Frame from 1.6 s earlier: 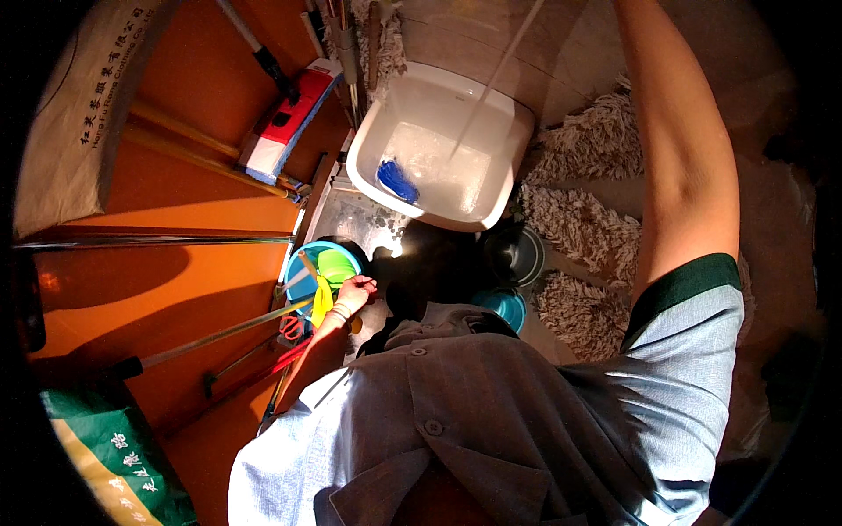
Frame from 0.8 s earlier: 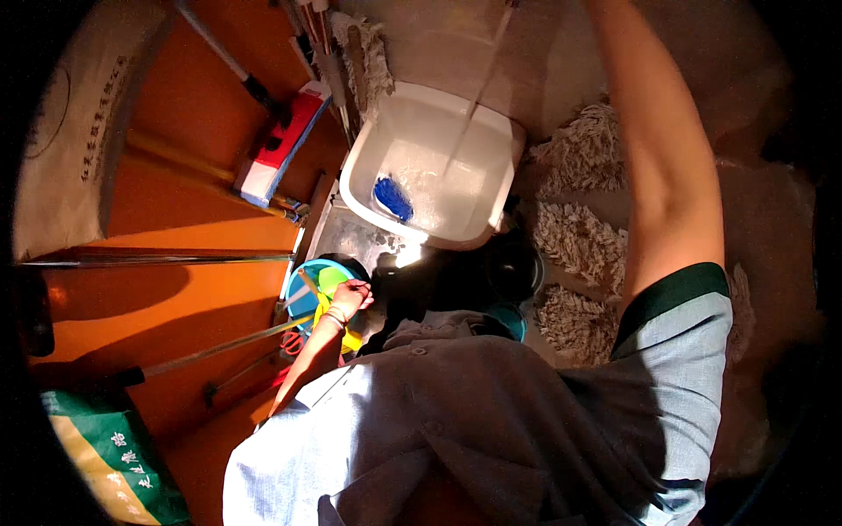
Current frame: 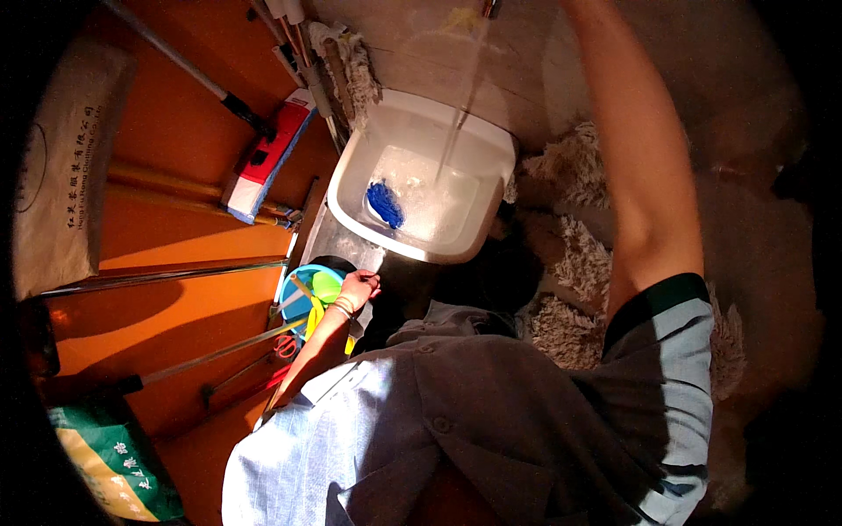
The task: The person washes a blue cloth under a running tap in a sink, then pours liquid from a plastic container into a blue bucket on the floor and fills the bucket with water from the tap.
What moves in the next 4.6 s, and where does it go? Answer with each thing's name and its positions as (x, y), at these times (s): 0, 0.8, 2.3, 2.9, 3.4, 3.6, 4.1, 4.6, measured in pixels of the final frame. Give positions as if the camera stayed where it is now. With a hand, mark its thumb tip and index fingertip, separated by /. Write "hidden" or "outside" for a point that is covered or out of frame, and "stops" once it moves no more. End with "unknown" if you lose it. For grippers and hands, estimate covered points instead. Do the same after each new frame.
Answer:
dark blue cloth: (384, 204) (384, 204) (407, 209) (391, 227) stops
left hand: (377, 277)/(378, 277) (365, 256)/(369, 256) (376, 211)/(381, 212) (370, 228)/(374, 228) stops
right hand: outside (444, 221)/(445, 212) (436, 224)/(437, 217) (504, 366)/(498, 368) (492, 344)/(500, 343) (497, 347)/(509, 333) (496, 394)/(492, 377) (503, 374)/(508, 360)

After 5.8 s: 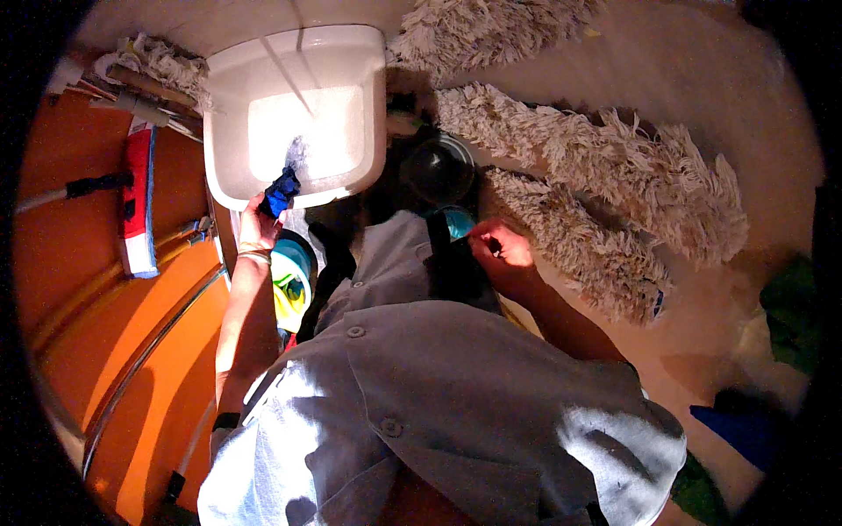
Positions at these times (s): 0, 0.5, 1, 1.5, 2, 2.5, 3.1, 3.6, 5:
dark blue cloth: (284, 185) (283, 187) (285, 185) (286, 186) (287, 185) (284, 187) (286, 185) (287, 181) (294, 168)
left hand: (261, 194)/(275, 191) (262, 193)/(274, 189) (264, 193)/(277, 189) (265, 193)/(277, 189) (265, 194)/(277, 189) (266, 192)/(277, 187) (269, 192)/(280, 187) (269, 181)/(280, 179) (315, 267)/(307, 273)
right hand: (473, 244)/(472, 238) (451, 288)/(447, 280) (435, 246)/(435, 244) (430, 247)/(423, 251) (454, 226)/(453, 214) (479, 282)/(473, 266) (475, 270)/(466, 260) (456, 265)/(445, 254) (439, 214)/(449, 213)

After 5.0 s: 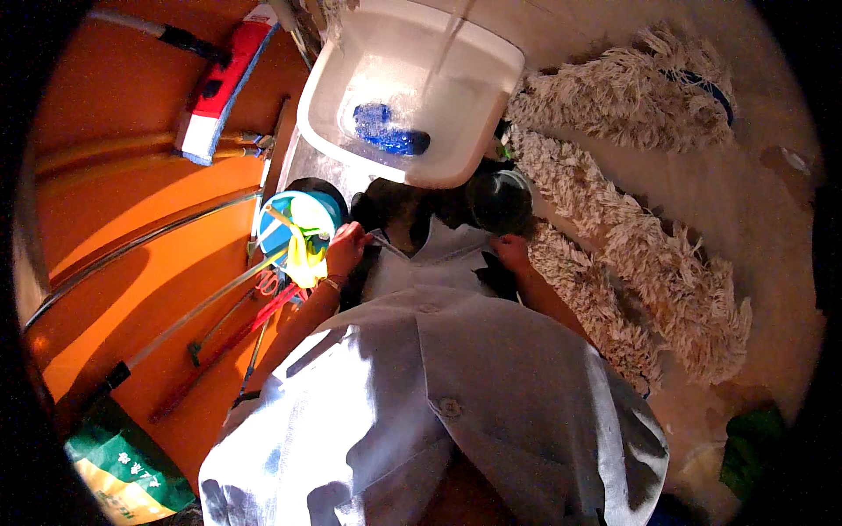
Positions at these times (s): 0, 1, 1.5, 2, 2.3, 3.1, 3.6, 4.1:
left hand: (367, 235)/(358, 237) (319, 297)/(316, 305) (318, 296)/(316, 305) (316, 295)/(314, 305) (314, 291)/(313, 301) (247, 251)/(253, 259) (277, 244)/(274, 247) (273, 265)/(274, 270)
right hand: (491, 240)/(499, 244) (515, 297)/(514, 304) (511, 287)/(512, 293) (508, 285)/(509, 289) (504, 282)/(506, 286) (573, 111)/(595, 86) unknown

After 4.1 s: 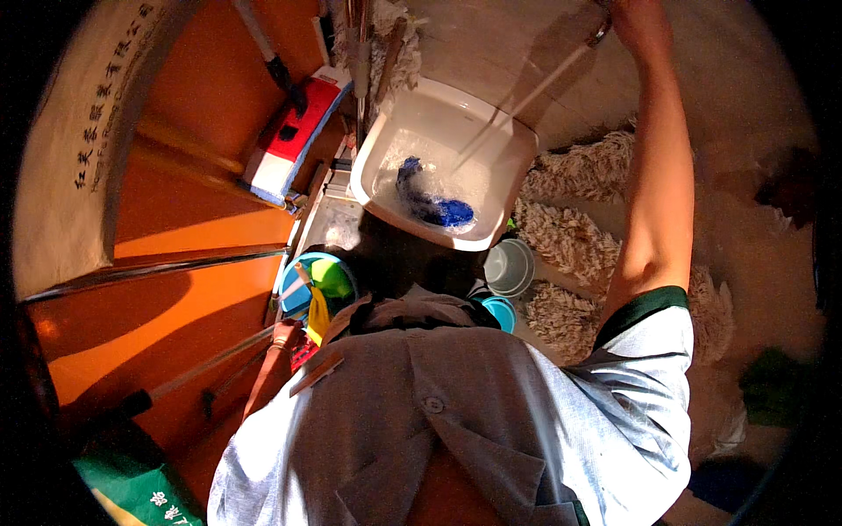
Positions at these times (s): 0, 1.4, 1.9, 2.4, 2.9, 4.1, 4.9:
left hand: (302, 320)/(303, 326) (535, 484)/(592, 457) (543, 394)/(568, 370) (372, 246)/(370, 248) (374, 243)/(374, 239) (381, 247)/(381, 244) (382, 248)/(381, 243)

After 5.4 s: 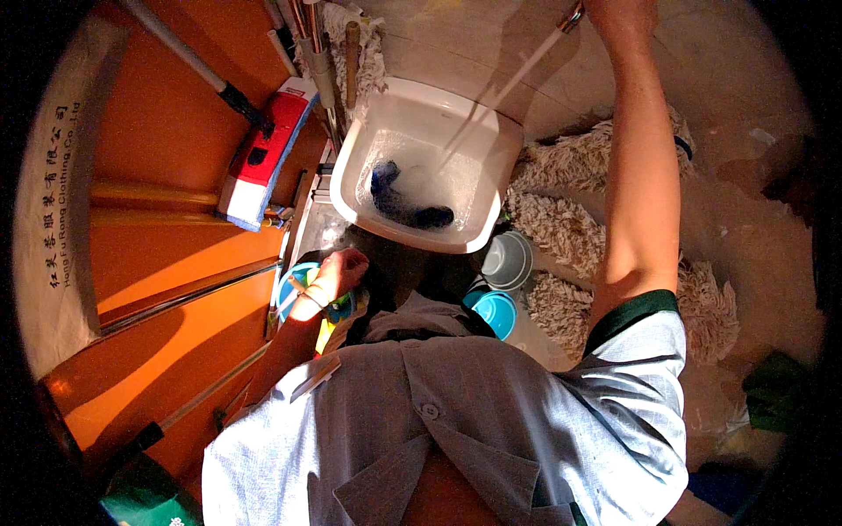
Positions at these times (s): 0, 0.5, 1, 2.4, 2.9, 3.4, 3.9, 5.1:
dark blue cloth: (400, 206) (400, 206) (400, 206) (400, 206) (400, 206) (400, 206) (400, 206) (411, 168)
left hand: (365, 267)/(363, 262) (367, 267)/(365, 264) (368, 267)/(366, 265) (369, 269)/(365, 266) (369, 271)/(365, 268) (366, 274)/(363, 268) (382, 270)/(380, 266) (417, 184)/(417, 177)
right hand: outside outside outside outside outside outside outside (424, 195)/(424, 175)

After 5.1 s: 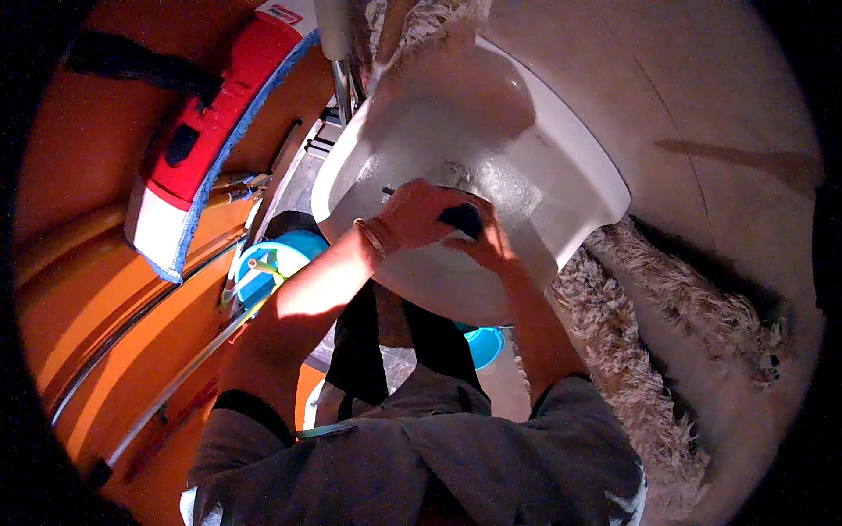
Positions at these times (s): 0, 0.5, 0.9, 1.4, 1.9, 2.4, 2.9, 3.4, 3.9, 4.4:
dark blue cloth: (459, 218) (447, 192) (422, 203) (411, 192) (433, 187) (422, 192) (426, 190) (438, 201) (445, 278) (500, 265)
left hand: (455, 222)/(459, 210) (427, 206)/(420, 198) (427, 195)/(432, 177) (402, 168)/(422, 177) (403, 180)/(391, 177) (422, 190)/(424, 176) (412, 172)/(421, 194) (413, 185)/(400, 181) (453, 220)/(450, 231) (499, 260)/(517, 251)
right hand: (457, 229)/(466, 198) (452, 217)/(455, 198) (436, 186)/(441, 185) (397, 215)/(401, 214) (475, 205)/(471, 203) (424, 167)/(428, 174) (420, 217)/(426, 214) (475, 201)/(478, 205) (458, 324)/(461, 298) (531, 211)/(491, 185)

